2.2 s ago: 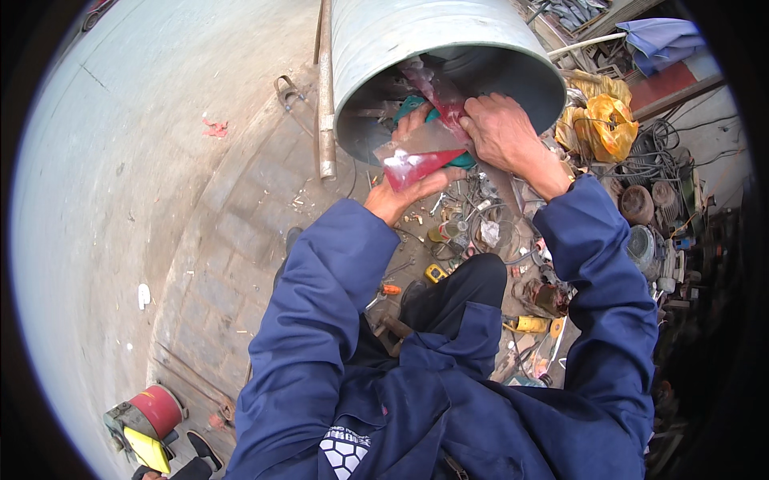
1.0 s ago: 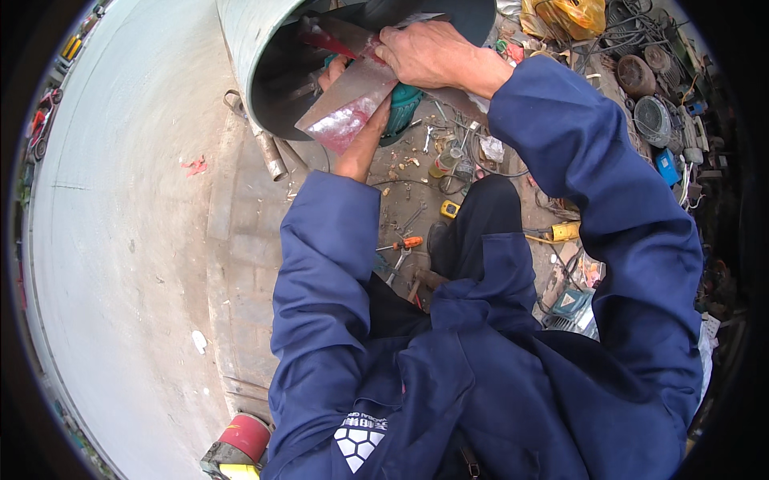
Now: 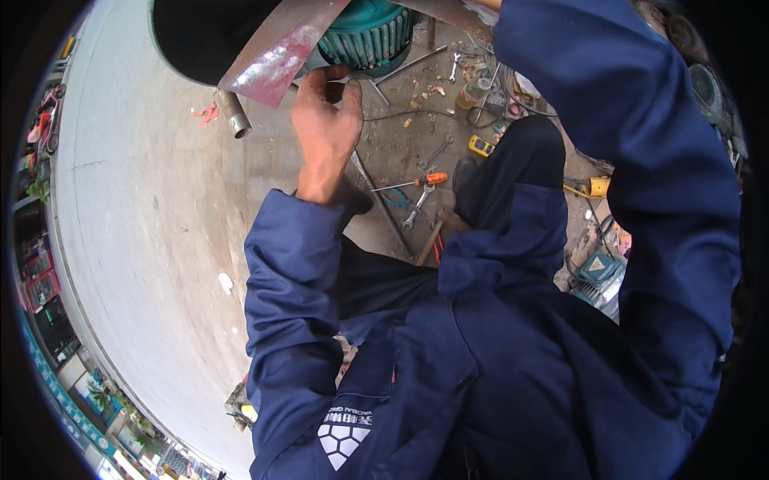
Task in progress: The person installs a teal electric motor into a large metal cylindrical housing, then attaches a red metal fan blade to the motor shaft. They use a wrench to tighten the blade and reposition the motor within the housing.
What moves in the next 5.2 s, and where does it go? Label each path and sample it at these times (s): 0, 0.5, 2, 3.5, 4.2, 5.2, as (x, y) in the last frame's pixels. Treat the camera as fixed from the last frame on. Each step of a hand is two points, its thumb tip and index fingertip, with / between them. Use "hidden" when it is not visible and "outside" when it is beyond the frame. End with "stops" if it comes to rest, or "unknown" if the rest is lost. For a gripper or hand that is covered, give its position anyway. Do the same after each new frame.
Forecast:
red metal fan blade: (288, 42) (293, 46) (339, 32) (325, 44) (298, 29) (295, 38)
small open-end wrench: (418, 206) (418, 206) (418, 206) hidden (408, 172) (369, 67)
left hand: (353, 80)/(341, 71) (408, 184)/(404, 184) (418, 195)/(419, 196) (444, 210)/(443, 206) (405, 156)/(414, 161) (370, 63)/(367, 48)

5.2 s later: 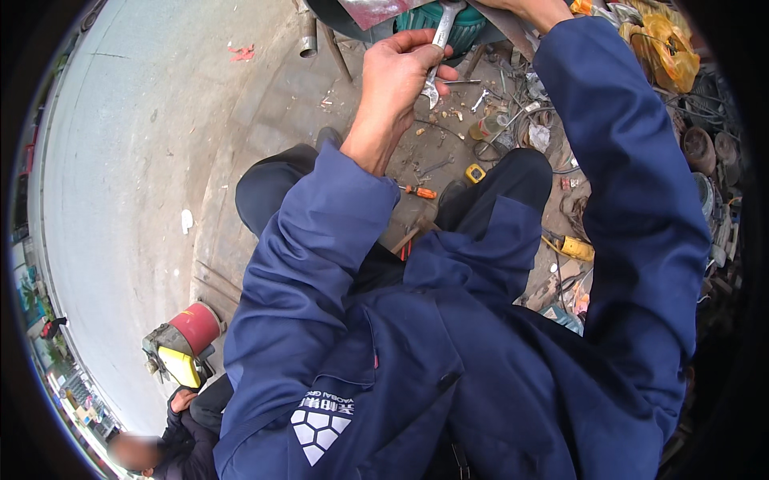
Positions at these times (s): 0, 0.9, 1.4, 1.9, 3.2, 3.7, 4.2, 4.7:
red metal fan blade: (382, 8) (403, 1) (410, 0) outside outside outside outside outside
small open-end wrench: (439, 50) (433, 37) (441, 37) (443, 37) outside outside outside outside
left hand: (441, 48)/(440, 39) (416, 20)/(434, 20) (442, 20)/(453, 20) (447, 16)/(451, 10) (465, 3)/(474, 1) (505, 4)/(510, 2) (507, 12)/(512, 7) (470, 3)/(486, 3)

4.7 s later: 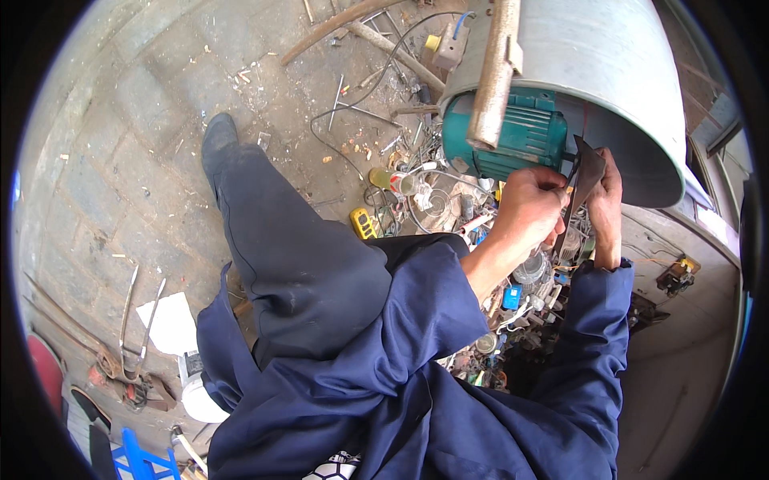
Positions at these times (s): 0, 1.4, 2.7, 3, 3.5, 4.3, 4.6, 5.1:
red metal fan blade: (584, 166) (559, 118) (569, 139) (551, 132) (546, 131) (548, 133) (545, 130) (542, 130)
small open-end wrench: (568, 182) (518, 163) (534, 192) (520, 195) stops
large adjustable wrench: hidden hidden (317, 258) (338, 267) (411, 291) (586, 224) (577, 209) (562, 223)
left hand: (568, 189)/(568, 190) (567, 134)/(535, 128) (580, 141)/(547, 145) (555, 131)/(522, 167) (559, 148)/(542, 169) (566, 153)/(545, 165) stops
right hand: (585, 156)/(585, 166) (414, 311)/(410, 318) (319, 280)/(319, 281) (327, 278)/(329, 277) (407, 294)/(403, 302) (588, 201)/(575, 211) (578, 181)/(565, 190) (570, 182)/(552, 185)

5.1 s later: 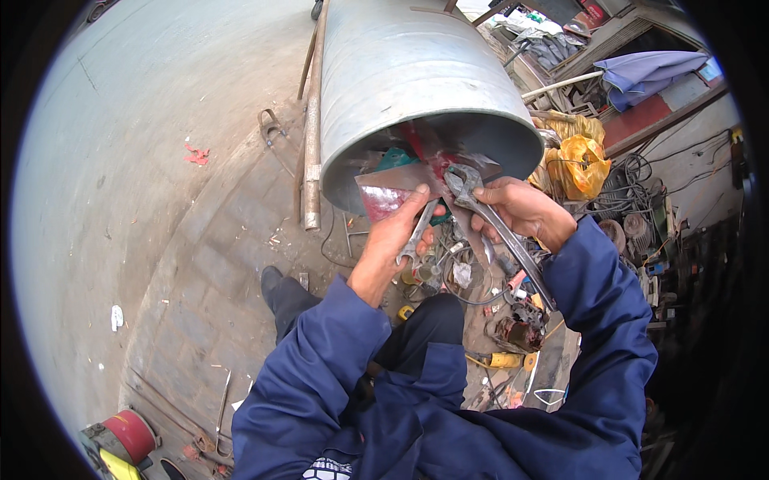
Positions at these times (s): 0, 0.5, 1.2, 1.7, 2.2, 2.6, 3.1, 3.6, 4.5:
small open-end wrench: (417, 233) (418, 232) (418, 233) (417, 234) (406, 246) (397, 256) (408, 243) (420, 229) (419, 234)
large adjustable wrench: (500, 228) (500, 233) (499, 234) (475, 256) (415, 252) (376, 227) (370, 228) (513, 254) (509, 222)
left hand: (422, 185)/(435, 202) (420, 186)/(437, 209) (420, 186)/(433, 205) (425, 202)/(430, 196) (421, 193)/(427, 191) (391, 193)/(405, 197) (359, 196)/(375, 186) (426, 200)/(430, 192) (427, 202)/(429, 193)
right hand: (475, 192)/(466, 206) (466, 185)/(464, 209) (464, 185)/(460, 210) (467, 212)/(451, 228) (429, 200)/(409, 211) (417, 189)/(393, 193) (405, 190)/(383, 195) (501, 219)/(492, 237) (493, 198)/(494, 224)

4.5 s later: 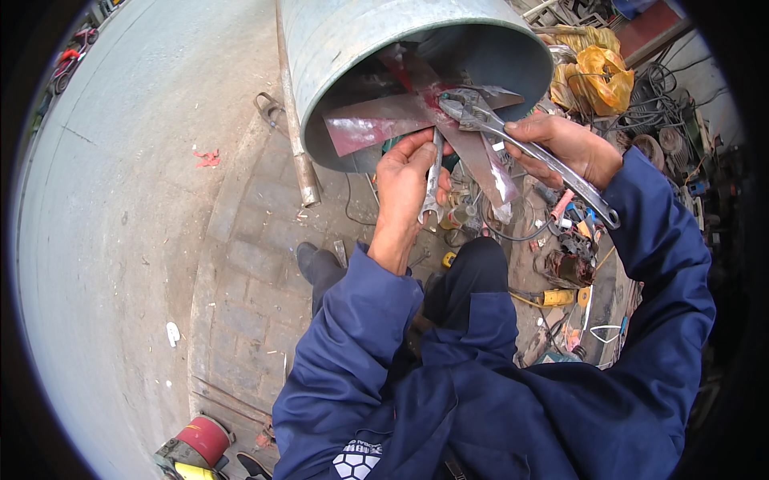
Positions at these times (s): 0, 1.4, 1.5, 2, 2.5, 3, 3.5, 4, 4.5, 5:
red metal fan blade: (439, 102) (437, 106) (436, 107) (435, 120) (427, 130) (441, 101) stops
teal electric motor: (415, 144) (415, 144) (415, 144) (415, 144) (415, 144) (415, 144) (415, 144) (415, 144) (415, 144) (498, 128)
small open-end wrench: (433, 180) (431, 211) (429, 211) (429, 209) (427, 211) (425, 212) (404, 217) (406, 227) (398, 224) (404, 225)
large adjustable wrench: (531, 149) (488, 203) (484, 203) (474, 213) (462, 218) (515, 209) (514, 296) hidden hidden hidden
left hand: (431, 143)/(434, 133) (432, 147)/(441, 139) (430, 147)/(438, 141) (420, 143)/(436, 150) (409, 145)/(430, 156) (406, 142)/(421, 139) (393, 156)/(405, 147) (400, 172)/(405, 159) (377, 168)/(390, 161) (396, 168)/(406, 158)
right hand: (506, 124)/(514, 154) (463, 156)/(451, 169) (461, 157)/(449, 169) (453, 150)/(440, 170) (443, 146)/(426, 163) (497, 163)/(482, 176) (504, 290)/(509, 305) (462, 345)/(469, 344) (468, 193)/(487, 159) (410, 169)/(455, 117)

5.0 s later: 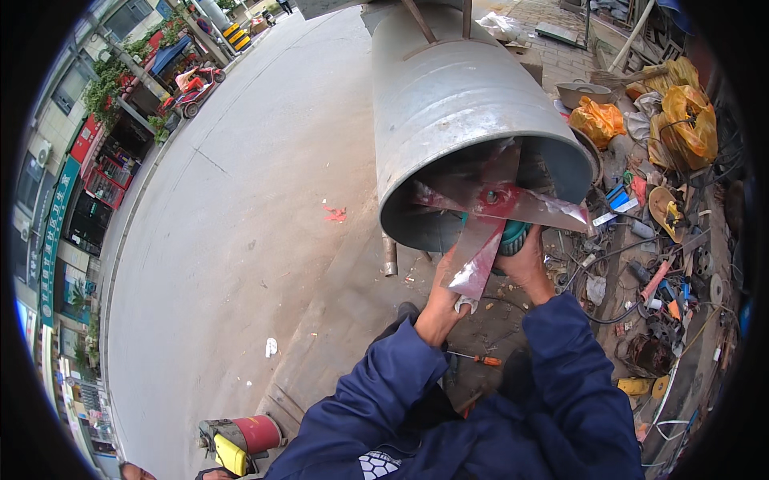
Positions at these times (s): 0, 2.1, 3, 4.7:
red metal fan blade: (493, 198) (476, 180) hidden hidden
teal electric motor: (505, 232) (490, 236) (488, 207) (493, 173)
left hand: (464, 253)/(475, 244) (470, 229)/(463, 210) (471, 183)/(467, 190) (505, 194)/(466, 172)
right hand: (483, 252)/(525, 204) (480, 222)/(514, 186) (473, 174)/(497, 167) (491, 112)/(496, 113)

